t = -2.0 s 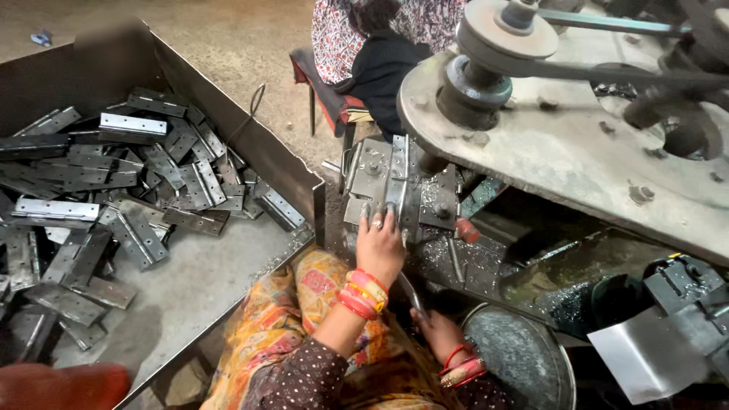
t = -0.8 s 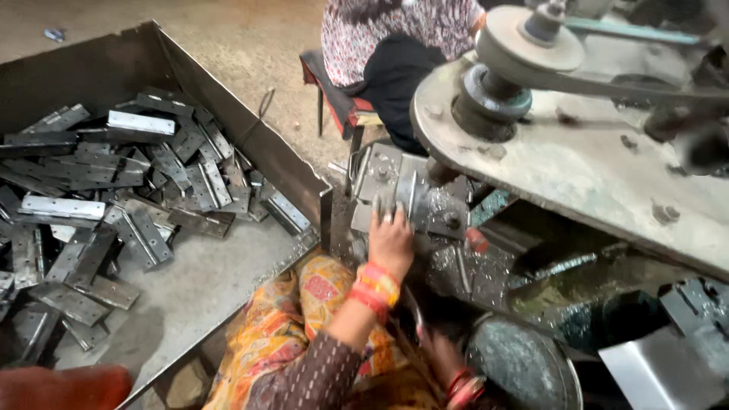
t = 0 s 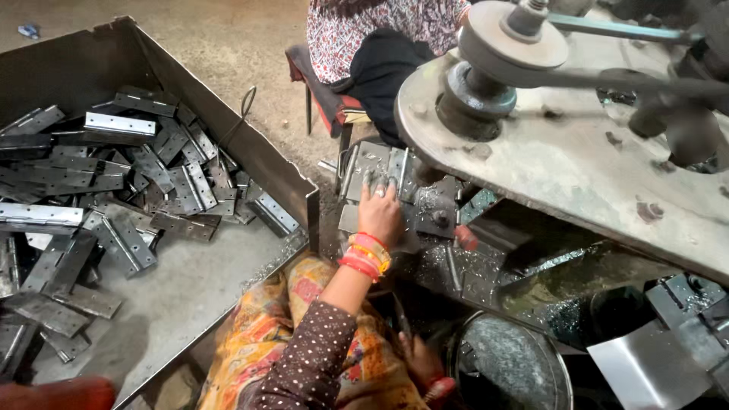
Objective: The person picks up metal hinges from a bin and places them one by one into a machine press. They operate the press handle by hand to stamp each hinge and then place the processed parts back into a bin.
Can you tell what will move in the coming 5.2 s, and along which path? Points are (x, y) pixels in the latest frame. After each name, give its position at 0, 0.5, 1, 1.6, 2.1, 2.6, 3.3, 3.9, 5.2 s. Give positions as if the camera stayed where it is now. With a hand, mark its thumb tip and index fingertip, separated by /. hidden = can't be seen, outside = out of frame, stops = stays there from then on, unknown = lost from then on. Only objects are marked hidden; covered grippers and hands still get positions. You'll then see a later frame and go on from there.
steel hinge: (400, 178) (395, 202) (412, 237) (381, 229) (398, 218) (401, 205) (403, 189) (395, 181) (398, 175)
steel hinge: (193, 188) (193, 188) (193, 188) (193, 188) (193, 188) (193, 188) (193, 188) (193, 188) (160, 201)
bent metal press handle: (402, 319) (403, 309) (408, 311) (408, 311) (399, 323) (404, 318) (401, 316) (396, 321) (409, 290)
left hand: (395, 212)/(392, 207) (392, 250)/(388, 244) (405, 249)/(408, 235) (393, 249)/(370, 228) (399, 246)/(388, 230) (401, 229)/(394, 212) (403, 218)/(399, 213) (393, 216)/(389, 209) (201, 237)/(203, 231)
right hand: (402, 330)/(409, 342) (410, 327)/(413, 341) (409, 323)/(415, 343) (412, 327)/(417, 342) (391, 334)/(400, 335) (405, 330)/(409, 336) (403, 329)/(408, 335) (397, 331)/(402, 342) (411, 298)/(414, 317)

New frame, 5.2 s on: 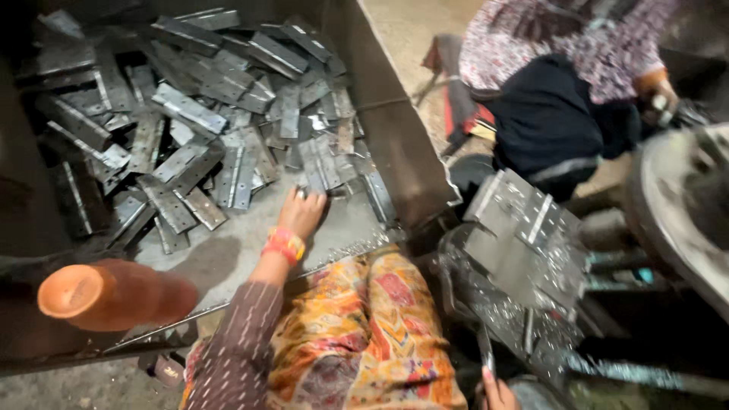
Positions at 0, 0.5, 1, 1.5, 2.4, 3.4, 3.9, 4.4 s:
steel hinge: (318, 166) (450, 270) (556, 326) (564, 298) (563, 307) (580, 266) (582, 265) (573, 261)
bent metal press handle: (483, 342) (476, 361) (471, 363) (469, 365) (464, 374) (467, 371) (480, 374) (475, 356)
left hand: (316, 206)/(319, 200) (414, 252)/(423, 238) (515, 337)/(509, 308) (520, 314)/(520, 285) (516, 318)/(512, 299) (530, 289)/(525, 283) (538, 270)/(536, 260) (528, 268)/(523, 259)
right hand: (485, 352)/(477, 371) (480, 383)/(473, 397) (473, 382)/(469, 396) (462, 379)/(458, 381) (462, 389)/(458, 392) (462, 381)/(459, 387) (478, 387)/(493, 376) (474, 378)/(472, 386)

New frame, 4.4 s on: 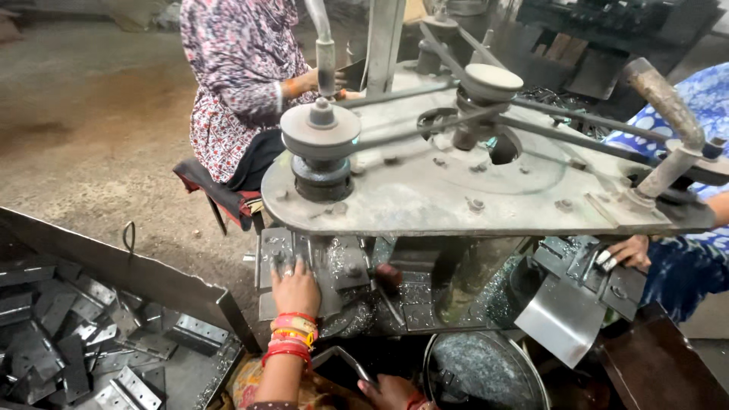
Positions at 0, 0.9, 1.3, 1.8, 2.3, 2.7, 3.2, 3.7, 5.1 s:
steel hinge: (309, 257) (311, 257) (312, 260) (312, 262) (315, 259) (315, 257) (312, 252) (307, 255) (313, 282)
bent metal press handle: (355, 367) (364, 384) (364, 374) (363, 375) (364, 369) (360, 362) (361, 367) stops
left hand: (309, 279)/(307, 274) (313, 290)/(313, 287) (314, 290)/(311, 282) (314, 286)/(309, 278) (318, 287)/(313, 281) (317, 286)/(313, 276) (316, 276)/(311, 274) (308, 285)/(305, 278) (321, 325)/(319, 318)
right hand: (362, 386)/(375, 389) (368, 404)/(383, 409) (371, 398)/(388, 405) (367, 395)/(381, 402) (369, 391)/(388, 401) (368, 385)/(385, 392) (365, 386)/(382, 390) (362, 387)/(383, 391) (365, 390)/(386, 396)

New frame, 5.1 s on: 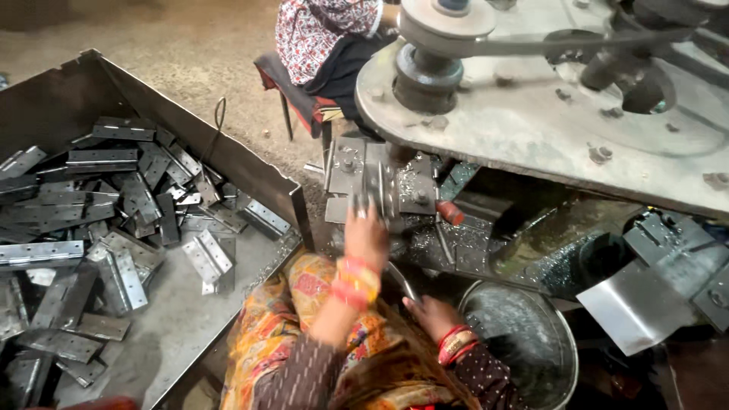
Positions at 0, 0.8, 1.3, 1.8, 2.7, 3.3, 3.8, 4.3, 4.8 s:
steel hinge: (379, 191) (376, 187) (375, 177) (377, 170) (376, 167) (377, 161) (376, 217) (375, 233) (368, 211)
bent metal press handle: (403, 282) (400, 282) (398, 288) (402, 300) (400, 297) (402, 287) (397, 277) (401, 285) (395, 281)
left hand: (380, 232)/(378, 226) (374, 212)/(368, 201) (366, 203)/(365, 195) (372, 186)/(370, 185) (370, 196)/(368, 191) (371, 193)/(369, 188) (380, 252)/(379, 233) (380, 265)/(381, 245) (372, 242)/(372, 222)

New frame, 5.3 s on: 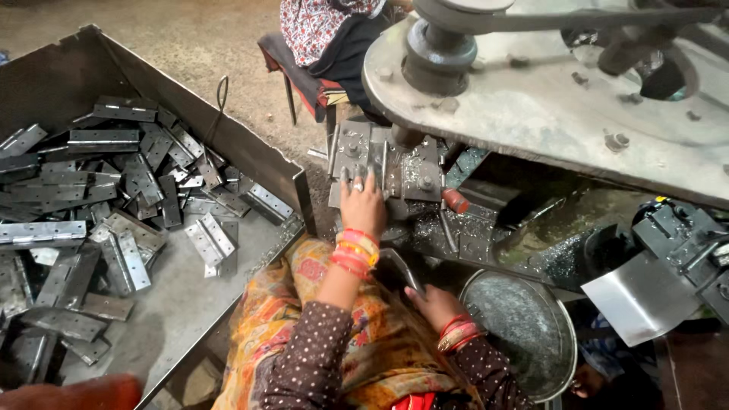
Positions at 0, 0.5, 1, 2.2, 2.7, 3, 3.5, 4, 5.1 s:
steel hinge: (383, 170) (385, 154) (385, 155) (382, 155) (380, 150) (388, 151) (392, 225) (380, 195) (389, 200)
bent metal press handle: (407, 272) (408, 275) (406, 292) (407, 278) (398, 291) (408, 283) (416, 281) (414, 277) (408, 300)
left hand: (378, 199)/(375, 193) (378, 174)/(377, 172) (378, 175)/(377, 172) (380, 183)/(378, 179) (380, 178)/(378, 170) (382, 178)/(382, 170) (385, 246)/(383, 234) (398, 214)/(398, 198) (394, 228)/(384, 214)
right hand: (408, 290)/(425, 299) (409, 291)/(428, 301) (404, 308)/(417, 310) (408, 296)/(426, 305) (403, 303)/(415, 304) (408, 303)/(422, 311) (412, 295)/(430, 298) (413, 295)/(431, 300) (405, 321)/(412, 313)

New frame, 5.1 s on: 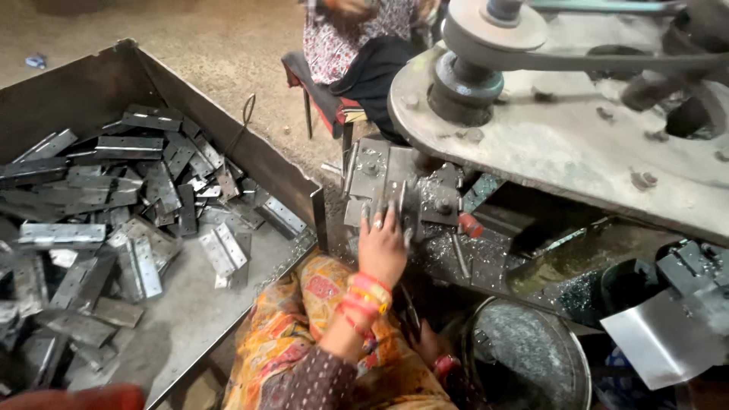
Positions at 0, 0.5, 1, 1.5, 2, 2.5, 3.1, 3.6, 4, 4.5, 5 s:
steel hinge: (400, 210) (394, 193) (399, 174) (397, 179) (398, 174) (398, 169) hidden hidden hidden hidden hidden
steel hinge: (223, 249) (223, 249) (223, 249) (223, 249) (223, 249) (223, 249) (223, 249) (204, 235) (212, 231) (251, 190) (383, 216)
bent metal press handle: (411, 311) (403, 306) (409, 304) (415, 301) (417, 302) (407, 314) (422, 296) (417, 277) (421, 277) (423, 287) (418, 294)
left hand: (404, 238)/(394, 224) (399, 222)/(389, 207) (403, 205)/(399, 198) (399, 213)/(395, 204) (396, 212)/(394, 201) (397, 210)/(393, 204) (318, 215)/(305, 196) (221, 253)/(198, 246) (224, 246)/(216, 239) (245, 227)/(238, 210) (379, 246)/(377, 224)
right hand: (407, 332)/(414, 324) (398, 323)/(409, 320) (404, 320)/(410, 318) (410, 317)/(424, 320) (411, 321)/(423, 320) (406, 329)/(419, 329) (416, 316)/(429, 316) (415, 297)/(432, 293) (420, 298)/(437, 299) (420, 309)/(439, 309) (416, 313)/(433, 308)

